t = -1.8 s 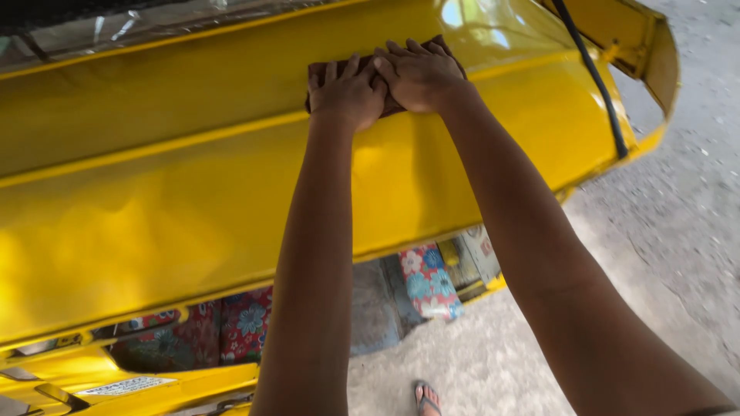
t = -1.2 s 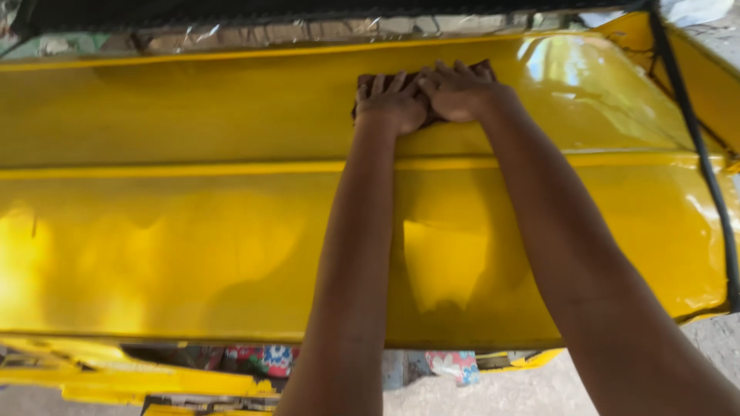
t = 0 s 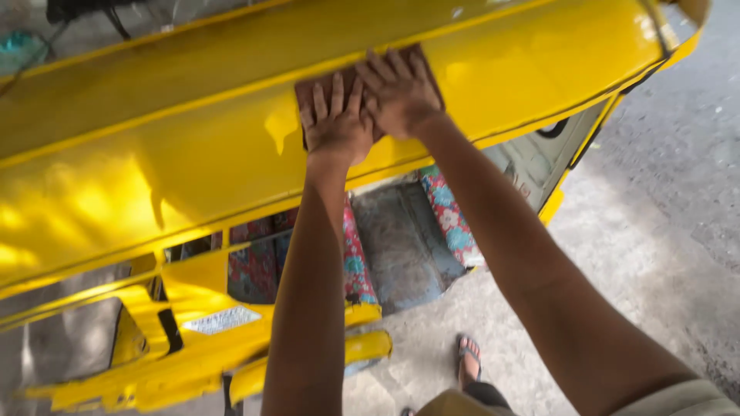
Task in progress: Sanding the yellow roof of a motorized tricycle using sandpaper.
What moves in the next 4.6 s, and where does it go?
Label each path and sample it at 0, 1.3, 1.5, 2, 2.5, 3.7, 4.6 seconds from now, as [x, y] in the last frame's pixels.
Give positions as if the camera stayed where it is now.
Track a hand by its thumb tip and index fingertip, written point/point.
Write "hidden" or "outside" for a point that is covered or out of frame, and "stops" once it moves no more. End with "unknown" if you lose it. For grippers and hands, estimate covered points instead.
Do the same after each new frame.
brown sandpaper sheet: [369, 99] [325, 62] [313, 70] [255, 127] [183, 172] [166, 105] [99, 220]
left hand: [368, 116]/[357, 78] [315, 54]/[309, 44] [306, 65]/[295, 53] [247, 121]/[230, 99] [177, 170]/[161, 143] [152, 105]/[146, 85] [83, 215]/[88, 186]
right hand: [367, 100]/[362, 62] [321, 67]/[314, 34] [308, 70]/[301, 45] [248, 127]/[244, 95] [172, 173]/[168, 137] [155, 109]/[154, 81] [85, 214]/[108, 175]

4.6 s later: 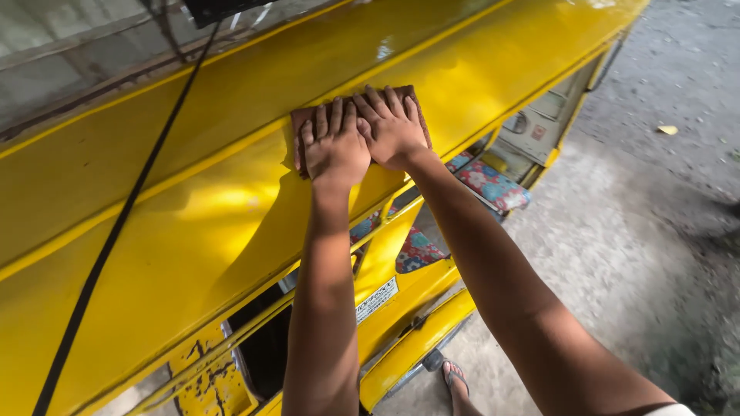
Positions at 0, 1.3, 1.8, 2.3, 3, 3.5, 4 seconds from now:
brown sandpaper sheet: [360, 132] [500, 24] [495, 35] [449, 70] [500, 43] [557, 4] outside
left hand: [357, 124]/[349, 104] [500, 18]/[497, 2] [495, 30]/[490, 14] [447, 67]/[443, 48] [502, 38]/[498, 21] [558, 4]/outside outside
right hand: [357, 124]/[359, 94] [504, 14]/outside [499, 24]/[501, 6] [450, 62]/[452, 39] [503, 33]/[506, 14] outside outside

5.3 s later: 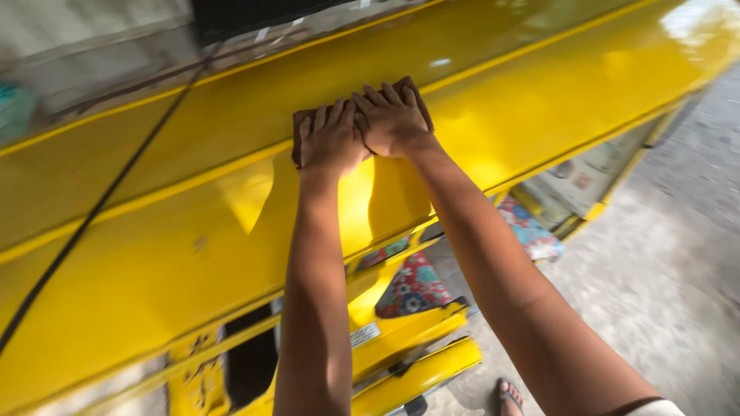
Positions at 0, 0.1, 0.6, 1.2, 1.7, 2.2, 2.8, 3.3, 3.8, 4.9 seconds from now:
brown sandpaper sheet: [362, 125] [323, 133] [169, 194] [280, 123] [485, 57] [615, 18] [647, 15] [565, 44] [387, 96] [203, 171]
left hand: [359, 126]/[349, 100] [336, 149]/[310, 112] [162, 194]/[150, 171] [276, 119]/[265, 99] [488, 59]/[475, 34] [616, 19]/outside [644, 17]/outside [565, 45]/[554, 20] [385, 99]/[376, 79] [199, 167]/[190, 151]
right hand: [358, 121]/[358, 94] [317, 132]/[319, 105] [160, 190]/[156, 162] [280, 119]/[274, 95] [484, 48]/[480, 30] [617, 11]/outside [647, 8]/outside [565, 41]/[556, 19] [388, 96]/[381, 82] [199, 161]/[200, 139]

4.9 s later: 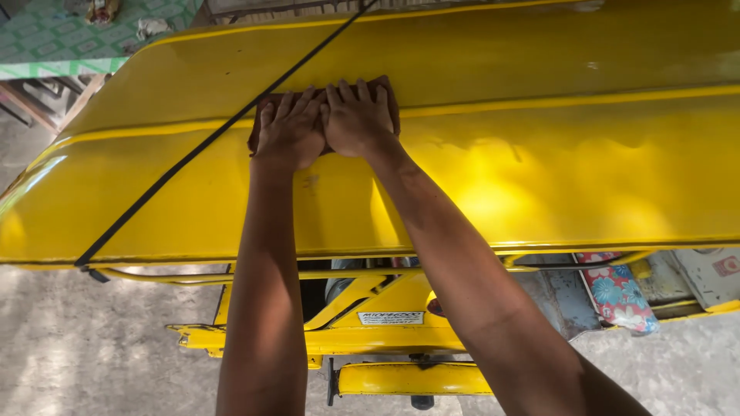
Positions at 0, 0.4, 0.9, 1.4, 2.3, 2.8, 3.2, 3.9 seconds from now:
brown sandpaper sheet: [325, 119] [463, 105] outside outside outside [490, 122] [431, 128] [527, 189]
left hand: [323, 114]/[319, 94] [468, 108]/[457, 79] outside outside outside [491, 130]/[490, 95] [427, 124]/[427, 97] [528, 193]/[537, 146]
right hand: [325, 108]/[332, 84] [468, 95]/[471, 72] outside outside outside [485, 118]/[496, 93] [430, 120]/[439, 92] [529, 185]/[554, 142]

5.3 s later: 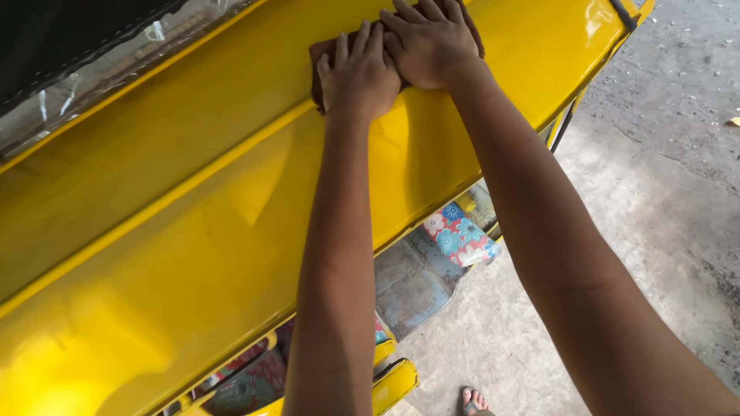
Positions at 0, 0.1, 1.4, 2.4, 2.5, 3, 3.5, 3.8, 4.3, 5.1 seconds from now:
brown sandpaper sheet: [395, 53] [394, 59] [455, 36] [309, 103] [283, 124] [159, 233] [43, 318] outside outside outside
left hand: [387, 55]/[376, 22] [383, 60]/[373, 26] [456, 38]/outside [304, 104]/[277, 83] [275, 127]/[248, 105] [155, 246]/[121, 223] [25, 335]/outside outside outside outside
right hand: [387, 44]/[385, 12] [384, 46]/[382, 13] [458, 21]/outside [302, 95]/[283, 71] [272, 116]/[253, 91] [147, 233]/[121, 206] [30, 316]/outside outside outside outside

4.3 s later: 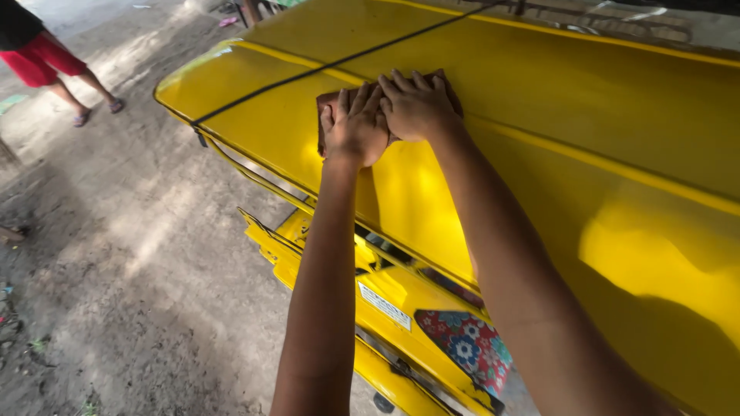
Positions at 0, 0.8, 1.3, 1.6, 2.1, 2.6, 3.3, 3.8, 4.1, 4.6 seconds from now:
brown sandpaper sheet: [388, 111] [416, 67] [448, 102] [464, 130] [505, 118] [523, 107] [478, 147] [439, 179] [455, 171] [560, 162]
left hand: [383, 112]/[377, 84] [407, 60]/[413, 41] [444, 116]/[456, 79] [456, 129]/[475, 97] [500, 109]/[513, 85] [518, 114]/[529, 93] [468, 145]/[492, 120] [429, 179]/[459, 151] [446, 173]/[477, 144] [555, 161]/[580, 133]
right hand: [383, 104]/[385, 76] [415, 56]/[426, 40] [448, 97]/[470, 74] [462, 126]/[488, 102] [509, 102]/[526, 87] [524, 97]/[543, 77] [475, 135]/[514, 116] [433, 169]/[483, 152] [449, 164]/[502, 145] [561, 151]/[609, 137]

